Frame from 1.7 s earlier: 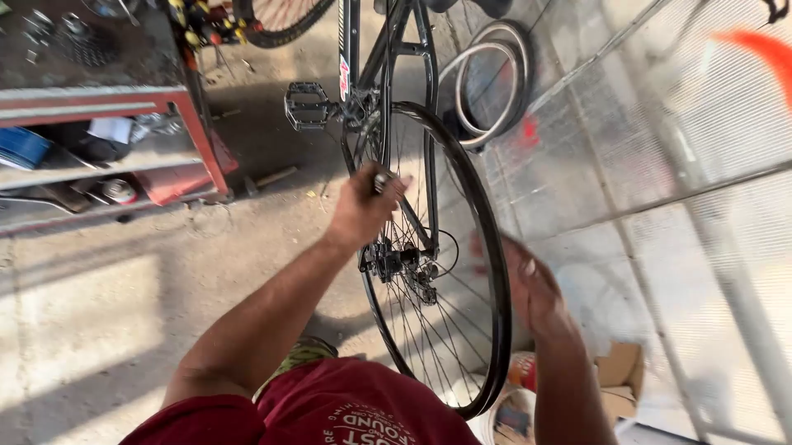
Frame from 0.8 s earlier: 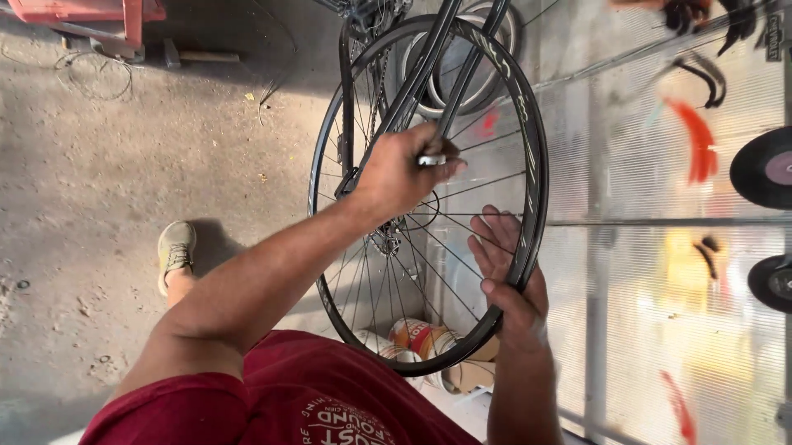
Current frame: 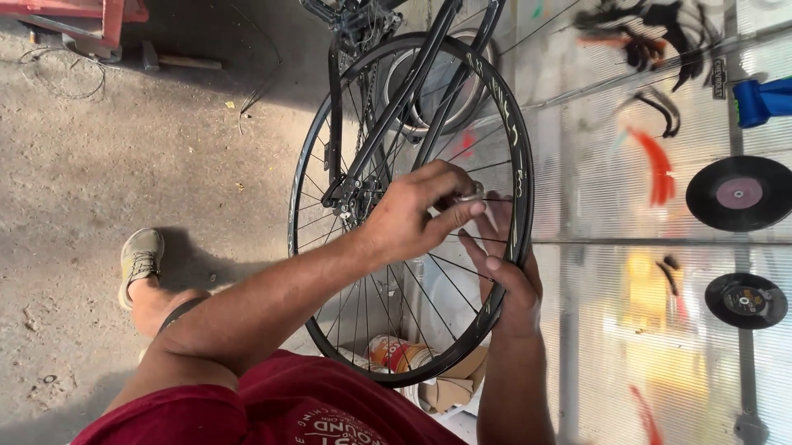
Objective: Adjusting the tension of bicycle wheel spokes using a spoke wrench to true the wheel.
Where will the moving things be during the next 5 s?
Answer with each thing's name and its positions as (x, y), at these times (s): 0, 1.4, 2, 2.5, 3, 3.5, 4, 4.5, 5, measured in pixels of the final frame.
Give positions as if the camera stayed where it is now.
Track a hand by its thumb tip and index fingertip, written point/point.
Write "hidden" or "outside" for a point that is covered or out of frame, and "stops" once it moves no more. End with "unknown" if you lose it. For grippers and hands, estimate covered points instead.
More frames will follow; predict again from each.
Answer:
small silver spoke wrench: (469, 194) (501, 197) (495, 202) (496, 199) (503, 203) (494, 194) (501, 202) (493, 199) (500, 202)
black spoked rear bicycle wheel: (406, 208) (413, 201) (410, 209) (410, 211) (421, 209) (422, 208) (421, 206) (423, 207) (435, 209)
left hand: (482, 207)/(470, 195) (490, 211)/(499, 202) (495, 214)/(507, 189) (497, 210)/(490, 190) (501, 219)/(499, 213) (499, 219)/(485, 187) (494, 218)/(501, 205) (499, 218)/(493, 189) (494, 222)/(494, 214)
right hand: (489, 260)/(503, 199) (487, 261)/(506, 202) (486, 259)/(516, 205) (491, 246)/(528, 204) (490, 253)/(525, 194) (484, 261)/(520, 182) (489, 254)/(519, 190) (491, 253)/(521, 190) (491, 256)/(527, 197)

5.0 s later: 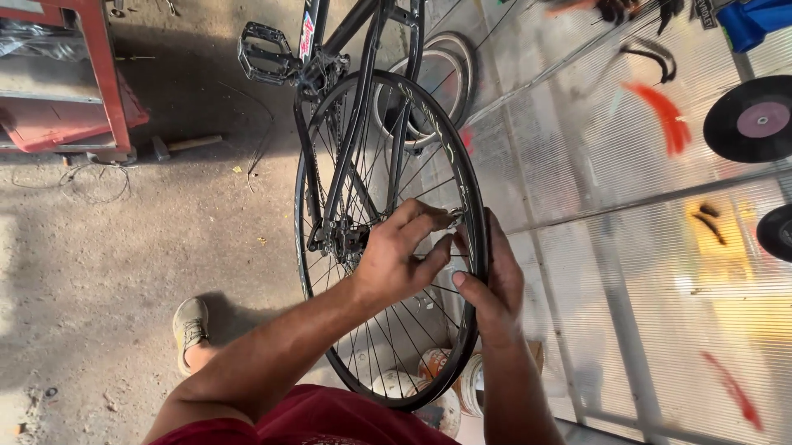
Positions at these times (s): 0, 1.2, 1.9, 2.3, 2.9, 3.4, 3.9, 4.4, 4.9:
small silver spoke wrench: (453, 216) (438, 224) (439, 184) (451, 216) (453, 224) (444, 213) (445, 211) (434, 165) (436, 165)
left hand: (452, 236)/(450, 229) (453, 241)/(441, 229) (458, 201)/(449, 179) (456, 240)/(454, 204) (458, 247)/(459, 239) (453, 220)/(444, 205) (458, 234)/(446, 217) (437, 185)/(440, 163) (444, 185)/(443, 156)
right hand: (452, 272)/(480, 204) (454, 285)/(460, 206) (459, 302)/(463, 232) (455, 272)/(479, 215) (449, 281)/(471, 211) (449, 262)/(479, 201) (455, 259)/(454, 211) (451, 297)/(454, 233) (452, 296)/(454, 230)

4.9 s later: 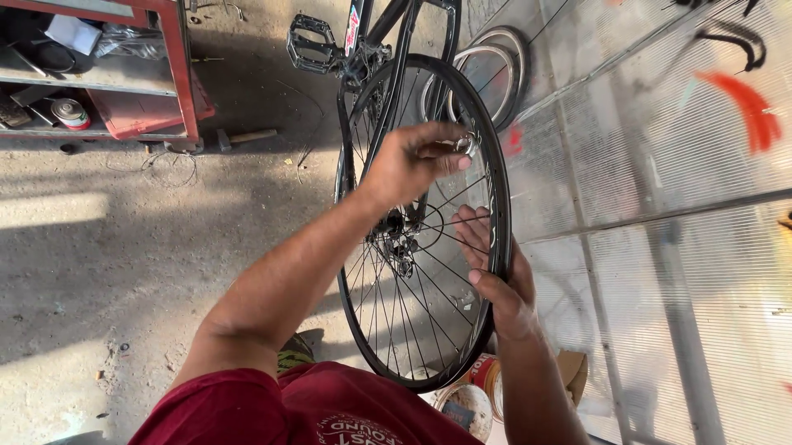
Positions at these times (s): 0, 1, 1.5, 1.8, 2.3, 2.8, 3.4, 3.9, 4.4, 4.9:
small silver spoke wrench: (463, 145) (473, 174) (476, 180) (471, 172) (473, 170) (474, 171) (474, 175) (469, 180) (474, 152) (475, 161)
left hand: (470, 165)/(470, 136) (477, 182)/(475, 175) (491, 215)/(480, 174) (486, 185)/(467, 167) (474, 191)/(468, 182) (480, 184)/(460, 164) (480, 194)/(475, 189) (481, 187)/(469, 180) (487, 172)/(467, 160) (479, 186)/(459, 173)
right hand: (471, 275)/(479, 212) (476, 218)/(491, 162) (480, 247)/(494, 161) (478, 229)/(500, 176) (479, 221)/(493, 151) (482, 216)/(501, 163) (475, 225)/(490, 156) (479, 224)/(505, 162) (498, 224)/(485, 166) (512, 220)/(489, 189)

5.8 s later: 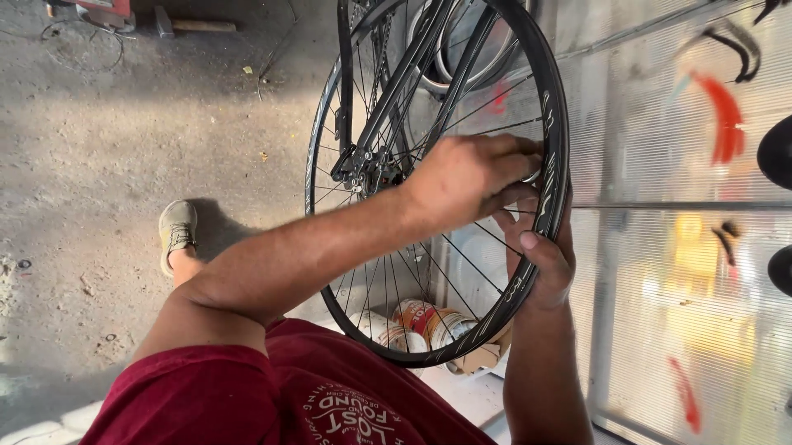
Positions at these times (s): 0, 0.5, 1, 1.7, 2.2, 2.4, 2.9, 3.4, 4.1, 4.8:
small silver spoke wrench: (532, 171) (529, 172) (527, 177) (534, 182) (511, 94) (503, 124) (520, 159) (520, 168) (502, 132) (515, 177)
black spoked rear bicycle wheel: (432, 173) (436, 181) (432, 185) (434, 184) (436, 183) (431, 179) (424, 175) (419, 180) (423, 187) (424, 173)
left hand: (532, 190)/(533, 172) (528, 182)/(536, 153) (532, 146)/(540, 172) (547, 172)/(554, 190) (514, 108)/(522, 88) (518, 155)/(514, 80) (523, 186)/(529, 153) (522, 179)/(538, 157) (492, 128)/(502, 123) (520, 196)/(525, 163)
right hand: (518, 232)/(539, 163) (527, 239)/(566, 155) (532, 197)/(538, 164) (605, 207)/(529, 191) (509, 256)/(528, 191) (519, 233)/(530, 158) (515, 244)/(532, 171) (510, 220)/(539, 135) (508, 286)/(507, 201) (501, 240)/(514, 176)

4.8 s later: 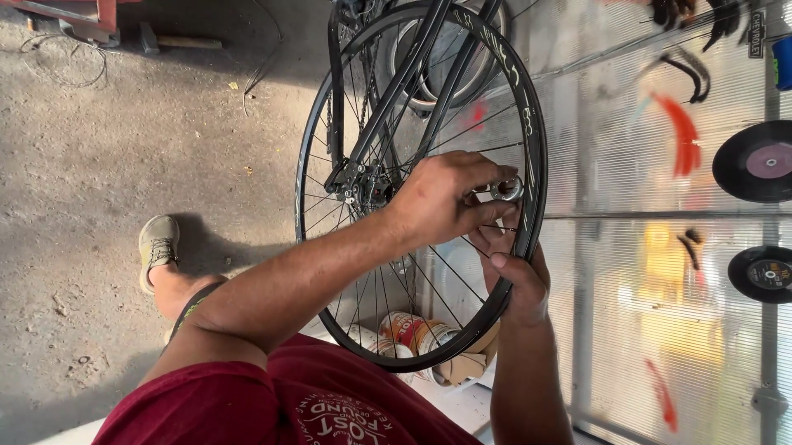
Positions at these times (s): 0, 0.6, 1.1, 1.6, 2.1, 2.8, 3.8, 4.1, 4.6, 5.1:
small silver spoke wrench: (502, 189) (508, 196) (507, 197) (506, 187) (511, 186) (504, 203) (500, 197) (503, 185) (511, 204) (501, 181)
black spoked rear bicycle wheel: (417, 187) (419, 196) (423, 194) (424, 190) (420, 192) (418, 196) (428, 204) (434, 207) stops
left hand: (507, 207)/(511, 177) (506, 209)/(518, 184) (507, 198)/(516, 200) (513, 197)/(514, 178) (510, 201)/(513, 179) (522, 171)/(490, 221) (527, 174)/(488, 226) (497, 163)/(490, 208) (526, 182)/(494, 225) (504, 158)/(494, 204)
right hand: (491, 248)/(500, 189) (487, 260)/(529, 192) (497, 250)/(530, 194) (499, 246)/(508, 208) (492, 255)/(529, 177) (507, 243)/(530, 201) (485, 204)/(507, 184) (489, 179)/(513, 193) (497, 209)/(506, 225) (492, 184)/(508, 179)

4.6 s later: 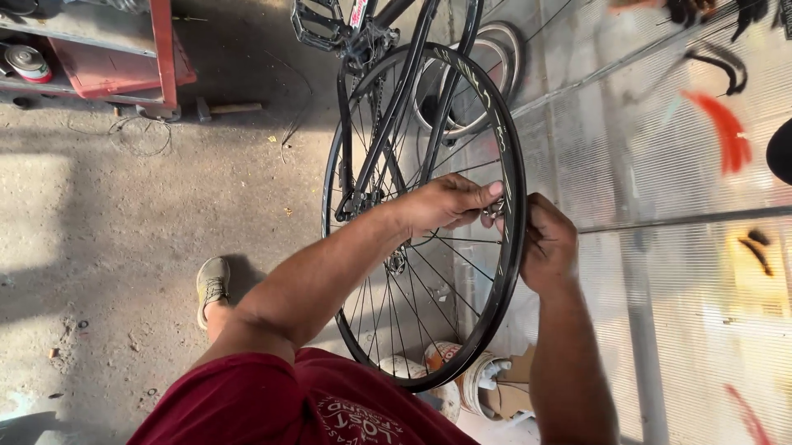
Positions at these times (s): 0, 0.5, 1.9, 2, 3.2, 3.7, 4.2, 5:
small silver spoke wrench: (494, 208) (487, 188) (466, 207) (470, 208) hidden hidden hidden (472, 220)
black spoked rear bicycle wheel: (421, 216) (421, 216) (419, 207) (416, 203) hidden hidden (406, 236) (405, 211)
left hand: (502, 184)/(483, 230) (483, 165)/(485, 211) (482, 224)/(479, 177) (485, 226)/(482, 188) unknown
right hand: (480, 213)/(493, 228) (478, 191)/(497, 186) (482, 241)/(481, 201) (487, 236)/(489, 199) unknown

